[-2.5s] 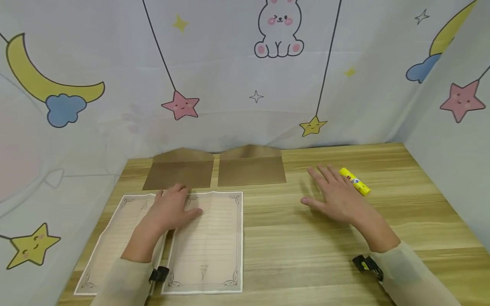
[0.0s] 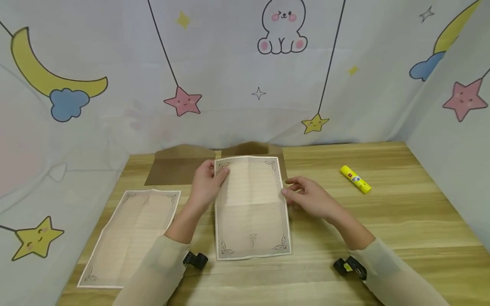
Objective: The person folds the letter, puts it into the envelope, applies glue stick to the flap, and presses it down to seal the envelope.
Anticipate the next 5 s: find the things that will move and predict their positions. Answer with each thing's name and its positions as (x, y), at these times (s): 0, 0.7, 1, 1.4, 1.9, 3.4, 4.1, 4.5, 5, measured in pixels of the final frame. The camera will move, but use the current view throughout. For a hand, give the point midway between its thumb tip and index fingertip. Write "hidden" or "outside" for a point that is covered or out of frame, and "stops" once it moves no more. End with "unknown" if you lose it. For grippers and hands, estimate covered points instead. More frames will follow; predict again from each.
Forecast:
cream lined letter paper with ornate border: (250, 205) (265, 196) (268, 189) (268, 183) (267, 180) (270, 195) (274, 223) (266, 201) (262, 181)
left hand: (222, 167) (233, 166) (232, 167) (240, 177) (238, 176) (237, 185) (257, 204) (245, 189) (238, 179)
right hand: (279, 186) (286, 183) (290, 178) (292, 172) (290, 164) (292, 170) (277, 185) (283, 177) (278, 185)

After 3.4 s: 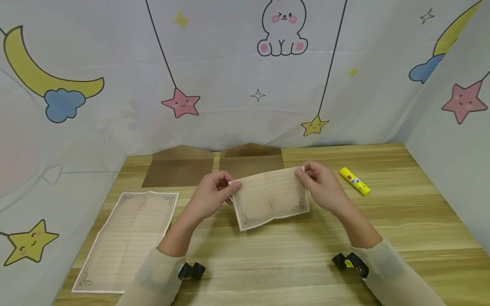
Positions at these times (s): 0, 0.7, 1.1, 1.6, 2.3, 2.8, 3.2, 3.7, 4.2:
cream lined letter paper with ornate border: (269, 197) (274, 227) (266, 204) (262, 184) (266, 198) (266, 199) (264, 195) (261, 192) (265, 200)
left hand: (236, 187) (257, 207) (245, 191) (237, 182) (236, 183) (241, 183) (241, 185) (243, 186) (259, 197)
right hand: (292, 172) (277, 187) (283, 179) (278, 187) (281, 180) (281, 180) (281, 180) (280, 185) (265, 197)

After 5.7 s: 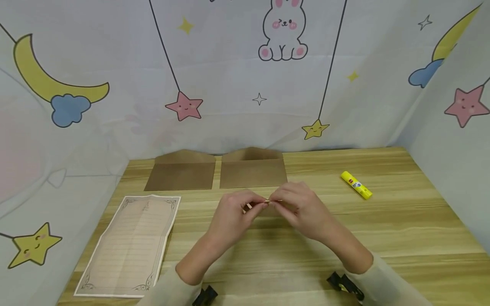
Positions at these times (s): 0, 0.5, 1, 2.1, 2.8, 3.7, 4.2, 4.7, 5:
cream lined letter paper with ornate border: (267, 202) (263, 194) (258, 171) (273, 181) (287, 183) (295, 186) stops
brown-gold envelope: (253, 170) (253, 170) (253, 170) (253, 170) (253, 170) (252, 170) (255, 188) (258, 216) (258, 218)
left hand: (263, 203) (243, 186) (232, 181) (246, 191) (226, 174) (235, 179) (234, 194) (230, 211) (228, 206)
right hand: (265, 203) (281, 187) (285, 174) (281, 181) (294, 180) (302, 182) stops

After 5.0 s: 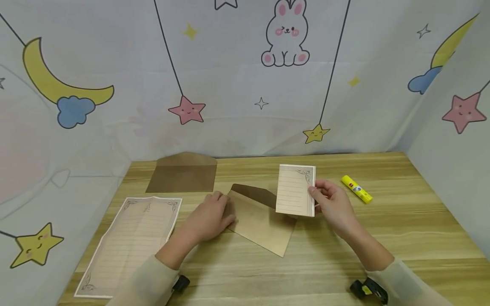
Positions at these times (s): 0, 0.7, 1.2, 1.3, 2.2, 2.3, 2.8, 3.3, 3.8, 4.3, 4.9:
cream lined letter paper with ornate border: (296, 190) (294, 192) (293, 191) (292, 190) (289, 183) (288, 185) (280, 193) (279, 194) (279, 199) (280, 191) (280, 194)
brown-gold envelope: (260, 220) (258, 219) (254, 208) (254, 206) (258, 206) (258, 207) (258, 206) (258, 206) (261, 201) (264, 201) (265, 199)
left hand: (229, 208) (229, 213) (227, 195) (226, 191) (228, 182) (229, 182) (230, 184) (232, 182) (234, 178) (242, 185) (242, 187)
right hand: (303, 186) (301, 187) (300, 187) (299, 187) (297, 183) (295, 183) (285, 187) (279, 189) (277, 196) stops

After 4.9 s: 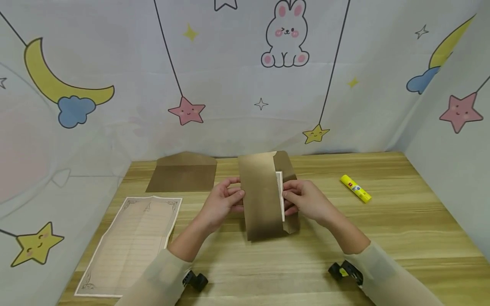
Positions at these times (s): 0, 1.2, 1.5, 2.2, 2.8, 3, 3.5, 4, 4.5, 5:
cream lined letter paper with ornate border: (280, 194) (278, 202) (278, 205) hidden hidden hidden hidden hidden hidden hidden
brown-gold envelope: (266, 196) (268, 199) (263, 196) (249, 180) (255, 186) (260, 191) (265, 200) (269, 202) (269, 204) (269, 208)
left hand: (242, 186) (243, 188) (237, 188) (228, 184) (227, 187) (219, 186) (226, 198) (230, 202) stops
right hand: (275, 192) (272, 193) (275, 190) (283, 191) (282, 197) (286, 196) (295, 196) (297, 199) stops

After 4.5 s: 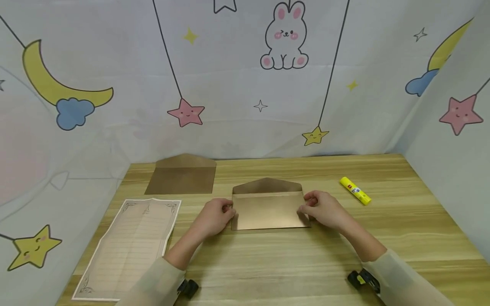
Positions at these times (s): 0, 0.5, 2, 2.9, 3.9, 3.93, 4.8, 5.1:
yellow glue stick: (355, 190) (355, 190) (350, 185) (333, 185) (266, 194) (266, 194) (259, 196) (259, 196)
left hand: (230, 205) (230, 206) (235, 190) (236, 189) (259, 195) (259, 196) (254, 197) (255, 198)
right hand: (296, 202) (297, 203) (344, 183) (323, 178) (265, 190) stops

